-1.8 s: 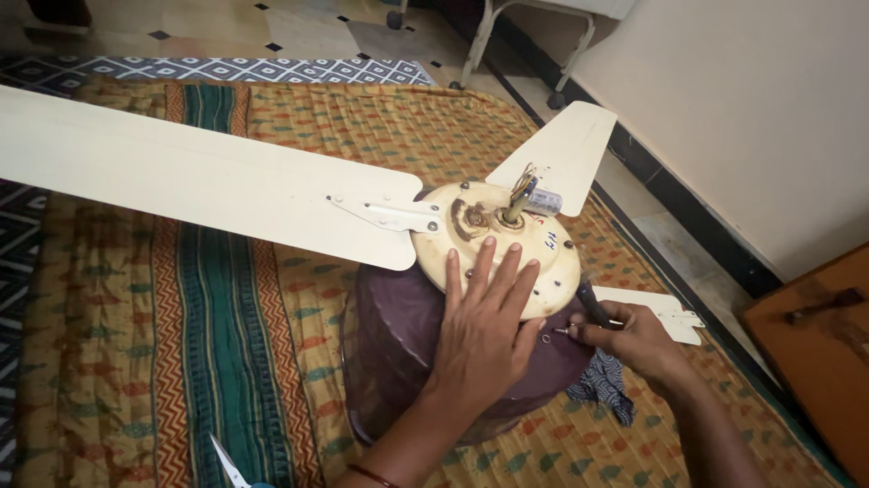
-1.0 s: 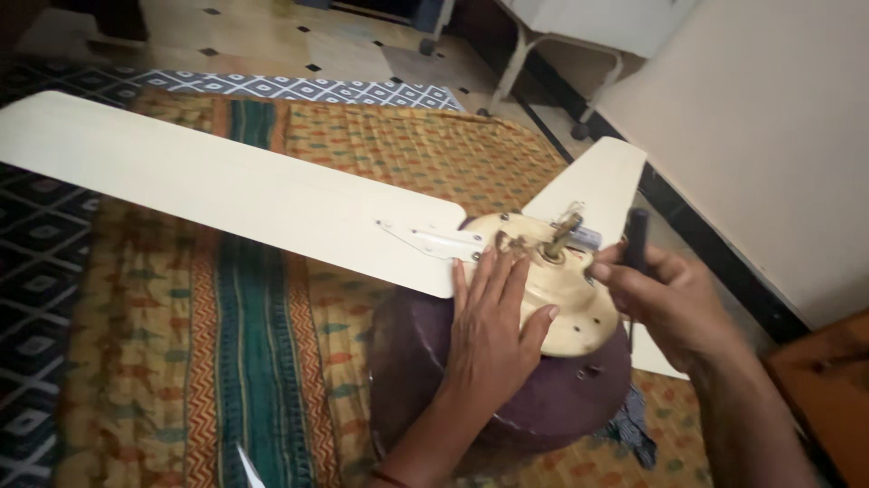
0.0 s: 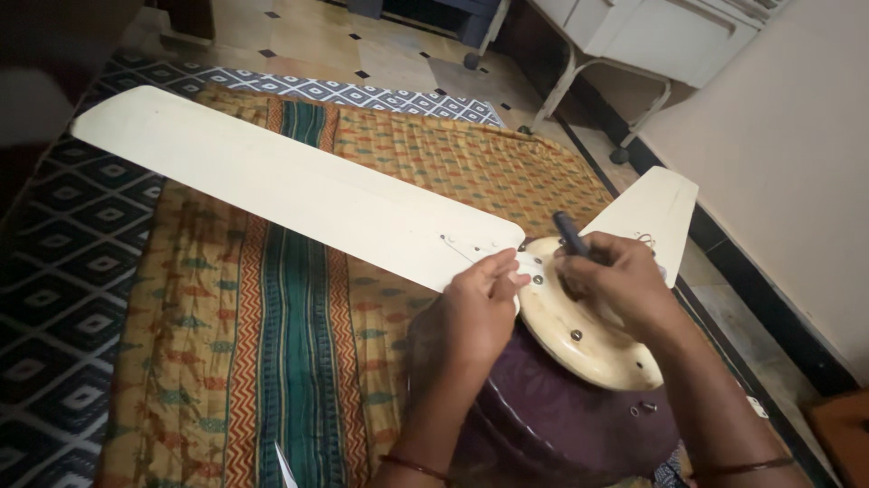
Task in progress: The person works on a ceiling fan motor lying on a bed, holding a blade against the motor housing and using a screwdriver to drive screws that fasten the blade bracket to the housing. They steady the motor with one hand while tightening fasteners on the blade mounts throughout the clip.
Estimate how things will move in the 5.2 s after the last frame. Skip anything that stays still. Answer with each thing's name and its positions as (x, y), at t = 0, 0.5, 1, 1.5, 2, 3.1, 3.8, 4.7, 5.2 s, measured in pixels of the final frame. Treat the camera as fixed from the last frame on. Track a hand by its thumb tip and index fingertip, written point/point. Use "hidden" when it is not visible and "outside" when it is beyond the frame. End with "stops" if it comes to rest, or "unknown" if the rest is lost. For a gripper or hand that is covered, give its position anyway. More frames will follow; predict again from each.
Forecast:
black-handled screwdriver: (578, 248) (568, 237) (555, 226) (552, 227) (550, 232) (552, 271) (545, 271) (549, 280) (546, 281)
left hand: (512, 275)/(514, 254) (481, 270)/(484, 242) (496, 266)/(496, 242) (407, 252)/(434, 263) (416, 244)/(433, 235) (507, 276)/(519, 240) (476, 297)/(478, 301) (478, 296)/(483, 299) (474, 302)/(483, 300)
right hand: (562, 265)/(557, 260) (554, 249)/(549, 243) (533, 242)/(551, 254) (531, 243)/(548, 254) (523, 240)/(538, 239) (551, 285)/(542, 272) (541, 277)/(532, 268) (548, 291)/(535, 270) (541, 290)/(534, 270)

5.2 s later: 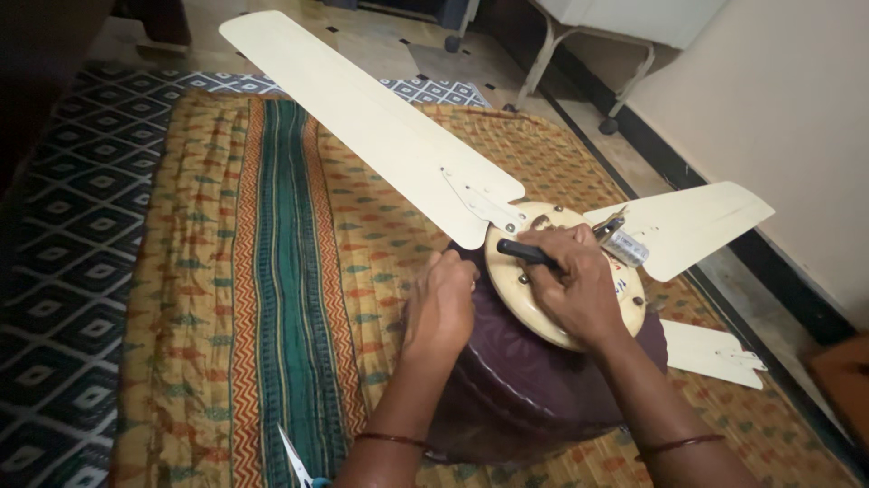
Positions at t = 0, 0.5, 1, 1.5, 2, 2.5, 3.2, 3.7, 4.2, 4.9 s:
black-handled screwdriver: (532, 253) (536, 256) (549, 278) (578, 292) (575, 217) (570, 217) (568, 226) stops
left hand: (464, 281)/(473, 278) (463, 294)/(464, 269) (487, 237)/(490, 228) (471, 244)/(474, 229) (517, 230)/(519, 215) (534, 231)/(538, 216) (536, 237)/(537, 228) (535, 242)/(535, 230) (535, 244)/(536, 233) (534, 246)/(547, 225)
right hand: (528, 262)/(519, 244) (531, 265)/(522, 246) (545, 283)/(530, 271) (574, 302)/(562, 296) (562, 238)/(555, 233) (557, 239)/(551, 238) (550, 244)/(543, 247) (553, 243)/(546, 245) (551, 253)/(547, 244) (553, 250)/(548, 245)

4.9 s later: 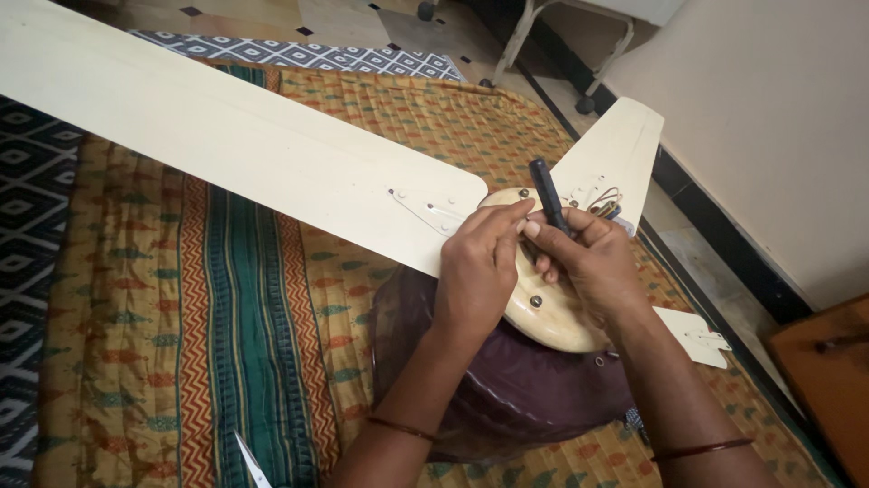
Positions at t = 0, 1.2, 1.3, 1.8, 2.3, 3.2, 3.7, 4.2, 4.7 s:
left hand: (512, 224)/(527, 200) (523, 224)/(526, 205) (524, 224)/(519, 213) (537, 227)/(517, 224) (540, 235)/(529, 224) (515, 229)/(521, 221) (490, 236)/(482, 207) (492, 241)/(484, 204) (475, 227)/(432, 192)
right hand: (531, 229)/(526, 223) (541, 230)/(532, 223) (543, 230)/(535, 222) (548, 228)/(539, 223) (551, 229)/(541, 220) (534, 239)/(528, 221) (539, 236)/(529, 223) stops

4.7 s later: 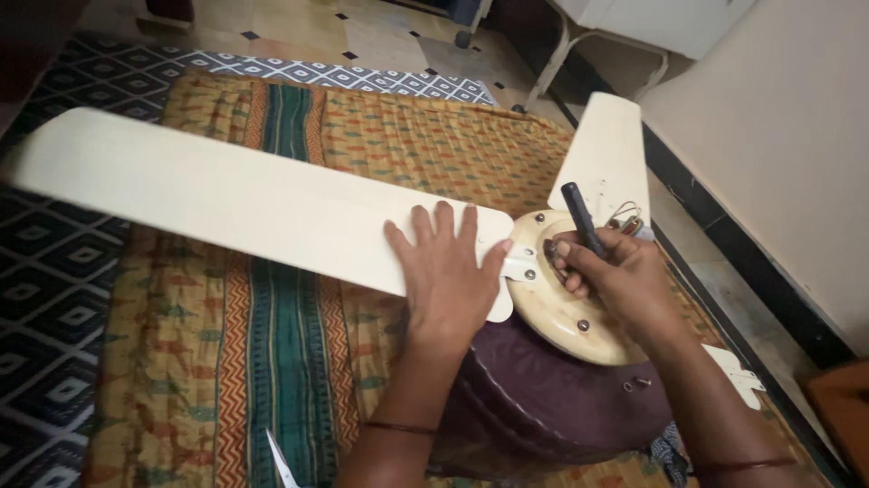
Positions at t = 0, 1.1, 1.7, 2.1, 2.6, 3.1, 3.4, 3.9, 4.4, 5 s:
black-handled screwdriver: (584, 226) (586, 230) (561, 229) (559, 233) (554, 240) (552, 234) (555, 231) (559, 226) stops
small metal screw: (554, 247) (559, 249) (536, 252) (537, 256) (534, 255) (532, 254) (532, 253) hidden hidden hidden
left hand: (506, 244)/(465, 210) (518, 339)/(472, 217) (529, 300)/(456, 212) (527, 303)/(456, 228) (527, 298)/(455, 213) (531, 293)/(517, 247) (533, 292)/(518, 248) (532, 269)/(543, 231) (537, 264)/(538, 246) (537, 253)/(535, 237)
right hand: (566, 251)/(558, 246) (566, 252)/(563, 249) (548, 252)/(550, 239) (551, 259)/(558, 250) (546, 262)/(553, 258) (544, 259)/(542, 247) (542, 254)/(548, 253) stops

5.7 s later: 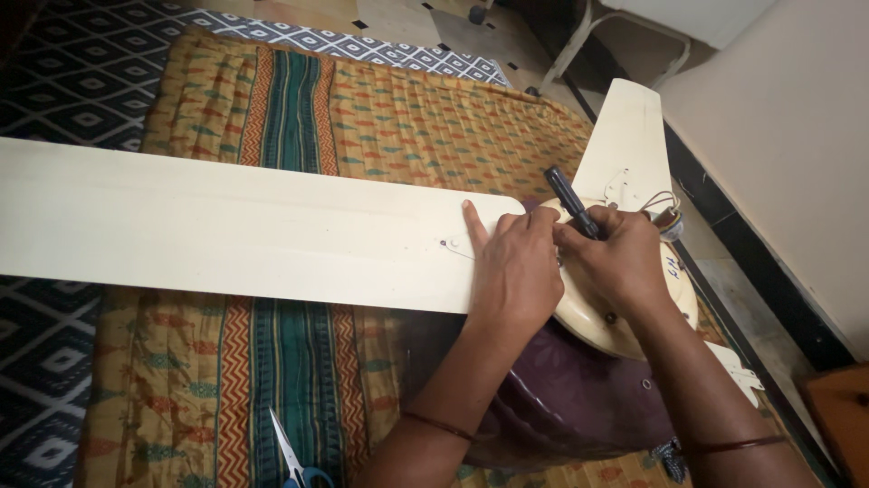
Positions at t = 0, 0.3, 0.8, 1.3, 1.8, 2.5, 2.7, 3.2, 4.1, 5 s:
black-handled screwdriver: (574, 207) (576, 207) (574, 206) (577, 207) (651, 153) (646, 175) (645, 174) (640, 175) (624, 172) (610, 167)
left hand: (549, 247)/(551, 220) (551, 250)/(552, 221) (550, 251)/(549, 218) (549, 243)/(550, 218) (554, 255)/(551, 236) (554, 255)/(549, 238) (556, 253)/(550, 240) (552, 256)/(554, 227) (545, 250)/(549, 226) (538, 314)/(528, 234)
right hand: (560, 230)/(571, 240) (558, 234)/(564, 224) (555, 228)/(572, 232) (557, 221)/(563, 233) (657, 151)/(638, 129) (650, 170)/(642, 148) (648, 172)/(639, 153) (648, 172)/(635, 147) (590, 182)/(605, 173) (600, 183)/(592, 173)

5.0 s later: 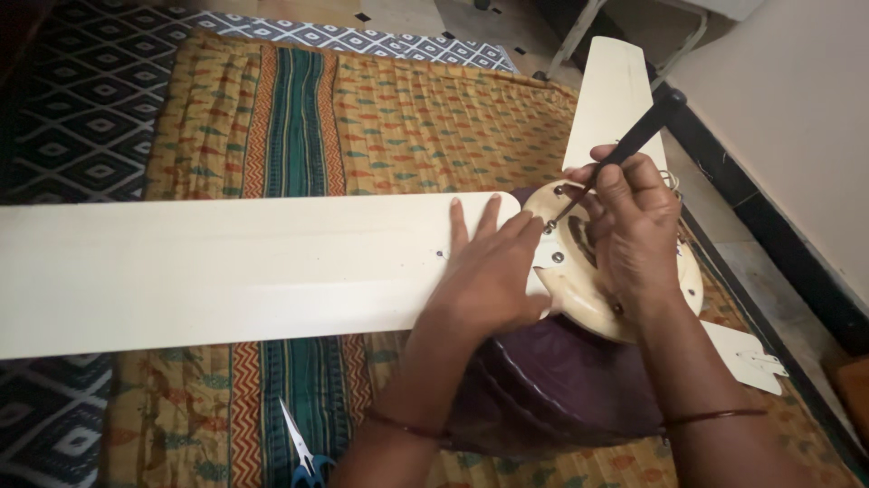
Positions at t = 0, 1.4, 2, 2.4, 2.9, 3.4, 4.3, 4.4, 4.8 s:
black-handled screwdriver: (619, 153) (607, 156) (612, 164) (608, 154) (614, 150) (593, 172) (609, 181) (611, 177) (611, 171)
left hand: (546, 305)/(536, 225) (540, 350)/(528, 216) (562, 262)/(551, 213) (568, 201)/(561, 182) (605, 172)/(590, 162) (586, 196)/(576, 179) (605, 207)/(595, 181) (609, 198)/(593, 172) (596, 197)/(590, 172)
right hand: (608, 170)/(601, 159) (597, 174)/(584, 161) (580, 184)/(609, 184) (573, 193)/(589, 187) (570, 192)/(586, 192) (569, 211)/(569, 192) (571, 220)/(571, 198) (571, 215)/(574, 196) (576, 212)/(569, 188)

